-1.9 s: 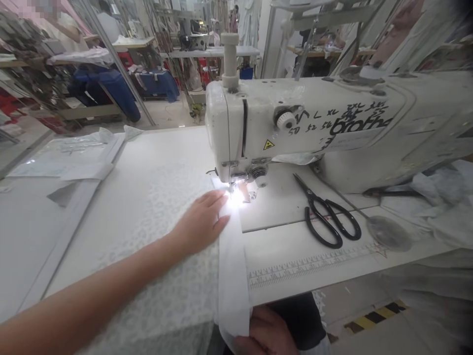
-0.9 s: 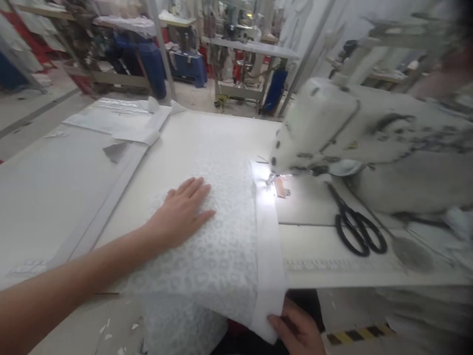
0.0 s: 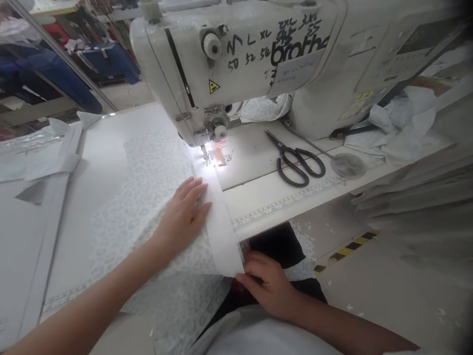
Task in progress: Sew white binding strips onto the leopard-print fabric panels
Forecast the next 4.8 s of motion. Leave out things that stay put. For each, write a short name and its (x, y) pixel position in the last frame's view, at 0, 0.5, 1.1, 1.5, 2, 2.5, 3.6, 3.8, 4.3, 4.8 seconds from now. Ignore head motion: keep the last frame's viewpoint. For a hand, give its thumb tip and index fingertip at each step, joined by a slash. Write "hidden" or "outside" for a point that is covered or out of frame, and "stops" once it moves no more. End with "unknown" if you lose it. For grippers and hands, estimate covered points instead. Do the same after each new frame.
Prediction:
leopard-print fabric panel: (148, 202) (144, 206) (141, 221) (144, 208) (138, 204) (142, 213) (151, 219) (140, 218) (140, 204) (135, 181)
white binding strip: (220, 217) (219, 220) (213, 223) (208, 206) (210, 201) (219, 220) (222, 225) (218, 220) (210, 204) (199, 172)
left hand: (209, 204)/(209, 187) (211, 210)/(214, 195) (211, 224)/(217, 203) (203, 187)/(205, 169) (212, 246)/(222, 218) (223, 286)/(238, 276) (239, 308)/(252, 303) (234, 293)/(242, 290) (205, 215)/(205, 193) (202, 210)/(210, 195)
right hand: (239, 273)/(242, 287) (241, 275)/(246, 283) (235, 267)/(225, 274) (219, 210)/(218, 224) (221, 222)/(214, 221) (240, 278)/(237, 280) (266, 297)/(255, 295) (254, 300)/(248, 304) (236, 254)/(234, 265) (219, 201)/(223, 212)

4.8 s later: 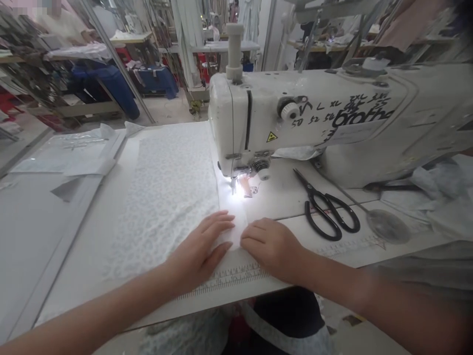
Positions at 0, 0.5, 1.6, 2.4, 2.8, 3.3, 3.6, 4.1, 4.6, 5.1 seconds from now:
black-handled scissors: (325, 206) (325, 206) (325, 206) (325, 206) (325, 206) (325, 206) (318, 204) (328, 217) (304, 352) outside
leopard-print fabric panel: (170, 202) (165, 179) (155, 235) (177, 253) (179, 253) (183, 252) (179, 253) (185, 249) (83, 303) (67, 346)
white binding strip: (231, 202) (219, 176) (189, 185) (177, 201) (174, 199) (177, 190) (167, 191) (160, 193) (130, 247) (149, 285)
left hand: (228, 246)/(238, 230) (226, 208)/(234, 199) (158, 257)/(135, 273) (231, 221)/(237, 202) (230, 218)/(236, 200) (227, 206)/(234, 191) (225, 188)/(227, 194) (219, 176)/(221, 181) (243, 308)/(242, 310) outside/(268, 351)
right hand: (248, 240)/(247, 251) (240, 205)/(235, 207) (250, 199)/(245, 191) (244, 215)/(237, 201) (242, 219)/(236, 201) (264, 206)/(256, 198) (322, 215)/(327, 204) (329, 230)/(337, 235) outside/(296, 345) outside

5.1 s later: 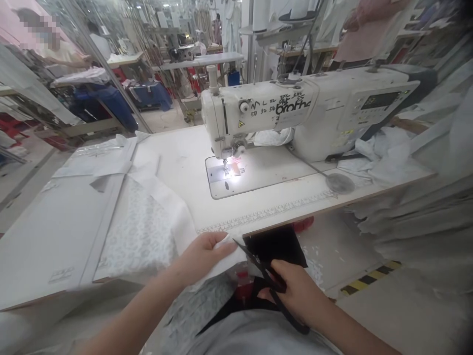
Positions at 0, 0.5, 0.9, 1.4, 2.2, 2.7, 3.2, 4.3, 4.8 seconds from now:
black-handled scissors: (271, 281) (283, 286) (272, 289) (268, 284) (283, 193) (285, 183) stops
leopard-print fabric panel: (140, 232) (150, 231) (149, 237) (150, 240) (141, 237) (144, 232) (141, 233) (175, 331) outside
white binding strip: (176, 212) (182, 216) (181, 216) (183, 218) (161, 201) (163, 203) (171, 206) (230, 310) (230, 305)
left hand: (239, 244)/(249, 249) (238, 241)/(239, 252) (231, 237)/(233, 244) (239, 243)/(238, 256) (223, 212)/(217, 220) (226, 215)/(223, 212) (218, 224)/(230, 206) (225, 304)/(228, 315) (228, 332)/(225, 319)
right hand: (263, 291)/(279, 287) (275, 299)/(288, 297) (271, 299)/(279, 289) (266, 294)/(276, 285) (281, 196)/(290, 190) (241, 251)/(224, 239) (250, 228)/(244, 209) (234, 259)/(251, 276) (245, 287)/(235, 292)

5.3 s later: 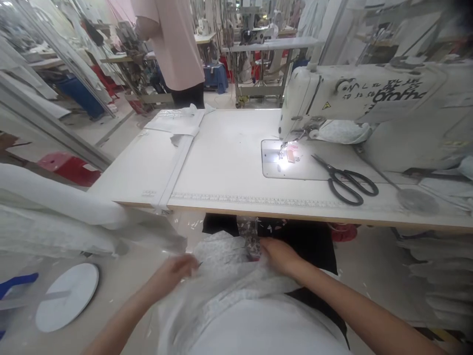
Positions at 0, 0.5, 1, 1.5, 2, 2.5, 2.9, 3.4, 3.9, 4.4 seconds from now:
leopard-print fabric panel with small label: (225, 254) (223, 257) (234, 178) (246, 206) (247, 181) (240, 186) stops
white binding strip: (321, 252) (321, 252) (321, 252) (321, 252) (294, 250) (300, 240) (289, 269) (277, 238) (291, 256) (276, 231)
left hand: (192, 277)/(195, 281) (219, 244)/(216, 245) (246, 145)/(252, 126) (255, 190)/(260, 178) (259, 178)/(263, 176) (299, 265)/(307, 271) (285, 265)/(277, 278) (262, 212)/(269, 211) (262, 242)/(263, 253) (266, 207)/(271, 209)
right hand: (263, 253)/(261, 257) (237, 236)/(239, 239) (256, 234)/(253, 235) (271, 264)/(267, 265) (306, 261)/(303, 263) (305, 246)/(300, 251) unknown

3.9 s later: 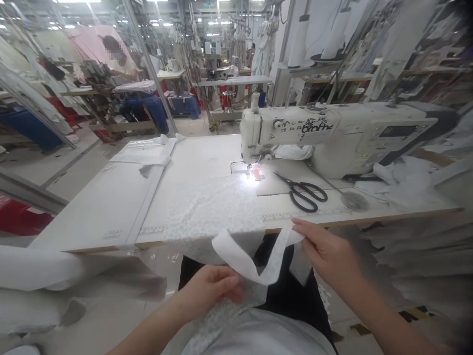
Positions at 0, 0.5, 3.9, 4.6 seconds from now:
leopard-print fabric panel with small label: (216, 212) (216, 212) (202, 211) (205, 205)
white binding strip: (260, 276) (241, 256) (250, 202) (254, 203)
left hand: (236, 267)/(240, 277) (236, 230)/(242, 231) (247, 192)/(249, 184) (222, 195)/(219, 185)
right hand: (304, 238)/(288, 231) (263, 302)/(245, 308) (251, 252)/(248, 261) (265, 253)/(265, 263)

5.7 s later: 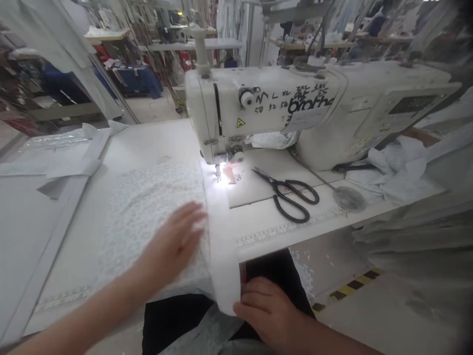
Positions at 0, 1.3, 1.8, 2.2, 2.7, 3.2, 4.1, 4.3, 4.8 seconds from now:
leopard-print fabric panel with small label: (155, 227) (158, 218) (160, 215) (161, 215) (162, 213) (161, 214) (160, 208) (164, 197) (163, 193)
white binding strip: (222, 237) (214, 221) (219, 223) (220, 228) (222, 227) (223, 226) (219, 227) (217, 209) (211, 181)
left hand: (200, 229)/(204, 214) (192, 204)/(191, 184) (205, 296)/(229, 284) (217, 301)/(229, 293) (218, 305)/(236, 299) (226, 304)/(239, 301) (217, 248)/(222, 228) (216, 228)/(220, 211) (216, 211)/(220, 199)
right hand: (244, 313)/(231, 312) (238, 243)/(220, 248) (234, 285)/(231, 288) (237, 301)/(237, 305) (239, 304)/(240, 313) (247, 296)/(244, 312) (239, 276)/(230, 286) (236, 245)/(228, 256) (226, 204)/(223, 212)

